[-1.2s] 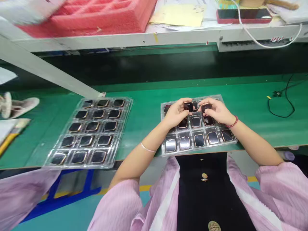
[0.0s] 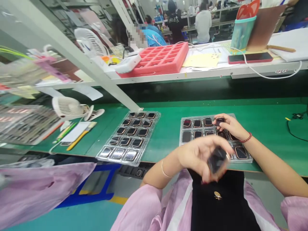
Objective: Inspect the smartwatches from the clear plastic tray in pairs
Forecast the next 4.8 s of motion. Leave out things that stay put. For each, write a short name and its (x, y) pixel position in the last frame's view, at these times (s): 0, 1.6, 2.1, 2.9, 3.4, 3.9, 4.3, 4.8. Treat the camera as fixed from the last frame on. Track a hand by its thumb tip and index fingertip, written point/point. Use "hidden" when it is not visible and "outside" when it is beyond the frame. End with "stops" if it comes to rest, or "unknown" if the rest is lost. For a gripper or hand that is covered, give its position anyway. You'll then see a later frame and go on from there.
square smartwatch with rose-gold rim: (218, 161) (204, 120) (205, 120) (206, 121) (204, 121) (205, 118) (207, 121) (209, 122)
square smartwatch with rose-gold rim: (220, 122) (217, 120) (217, 120) (217, 121) (217, 121) (218, 117) (214, 122) (214, 123)
left hand: (207, 177)/(228, 152) (206, 123)/(207, 117) unknown

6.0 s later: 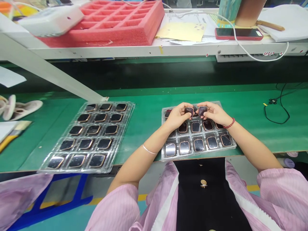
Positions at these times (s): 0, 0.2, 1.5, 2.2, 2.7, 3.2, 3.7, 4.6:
square smartwatch with rose-gold rim: (183, 127) (183, 127) (188, 109) (190, 109) (190, 108) (190, 111) stops
square smartwatch with rose-gold rim: (195, 126) (195, 126) (208, 107) (203, 107) (202, 108) (204, 110) stops
left hand: (192, 115)/(192, 108) (190, 112)/(190, 108) (192, 107)/(193, 101) (190, 107)/(195, 101) (191, 109)/(193, 102) (191, 110)/(194, 107) (193, 113)/(193, 108) (192, 113)/(193, 109)
right hand: (200, 115)/(196, 107) (203, 108)/(201, 106) (203, 108)/(204, 105) (205, 108)/(199, 103) (201, 110)/(197, 102) (201, 110)/(199, 107) (199, 113)/(198, 108) (199, 113)/(198, 110)

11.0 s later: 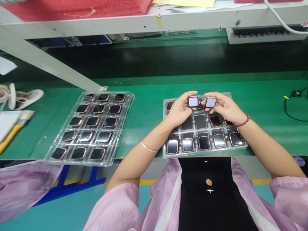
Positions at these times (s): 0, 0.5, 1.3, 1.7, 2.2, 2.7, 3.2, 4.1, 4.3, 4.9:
square smartwatch with rose-gold rim: (193, 102) (194, 101) (196, 105) (197, 105) (198, 105) (194, 105) (187, 122) stops
square smartwatch with rose-gold rim: (211, 103) (207, 102) (205, 105) (204, 105) (204, 107) (209, 106) (200, 120) stops
square smartwatch with rose-gold rim: (215, 121) (215, 121) (215, 121) (215, 121) (215, 121) (215, 121) (215, 121) (215, 121) (215, 121) (209, 105)
left hand: (193, 111)/(197, 94) (197, 106)/(198, 94) (199, 108)/(200, 96) (198, 108)/(199, 97) (198, 109)/(200, 98) (196, 108)/(198, 100) (189, 114)/(188, 117) (182, 105)/(189, 101) (193, 108)/(199, 106) (212, 107)/(212, 105)
right hand: (209, 109)/(203, 97) (208, 107)/(201, 94) (204, 111)/(200, 102) (204, 112)/(200, 104) (203, 112)/(199, 102) (208, 110)/(202, 101) (201, 114)/(200, 115) (198, 122)/(187, 121) (216, 116)/(212, 118) (219, 106)/(225, 103)

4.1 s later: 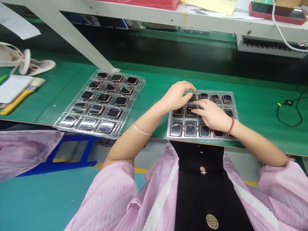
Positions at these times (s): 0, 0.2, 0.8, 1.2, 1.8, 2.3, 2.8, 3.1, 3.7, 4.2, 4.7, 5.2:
square smartwatch with rose-gold rim: (217, 114) (217, 114) (214, 98) (206, 96) (207, 96) (205, 100) (205, 98) (205, 98) (206, 99) (205, 97) (206, 99) (204, 96)
square smartwatch with rose-gold rim: hidden hidden (225, 102) (218, 96) (218, 98) (220, 102) (219, 101) (219, 101) (219, 101) (219, 101) (216, 103) (219, 100)
left hand: (190, 95)/(196, 93) (199, 99)/(204, 99) (216, 100)/(216, 99) (208, 97)/(211, 89) (205, 102)/(211, 92) (207, 97)/(209, 98) (207, 101)/(209, 96) (206, 101)/(209, 96) (209, 98)/(209, 98) (203, 102)/(208, 94) (208, 98)/(209, 96) (206, 100)/(209, 94)
right hand: (201, 113)/(192, 111) (218, 109)/(214, 112) (222, 100)/(227, 99) (221, 97)/(216, 88) (217, 100)/(213, 92) (218, 98)/(214, 98) (215, 101)/(213, 97) (214, 102)/(213, 98) (217, 97)/(213, 98) (214, 104)/(213, 98) (215, 102)/(211, 98) (216, 101)/(213, 96)

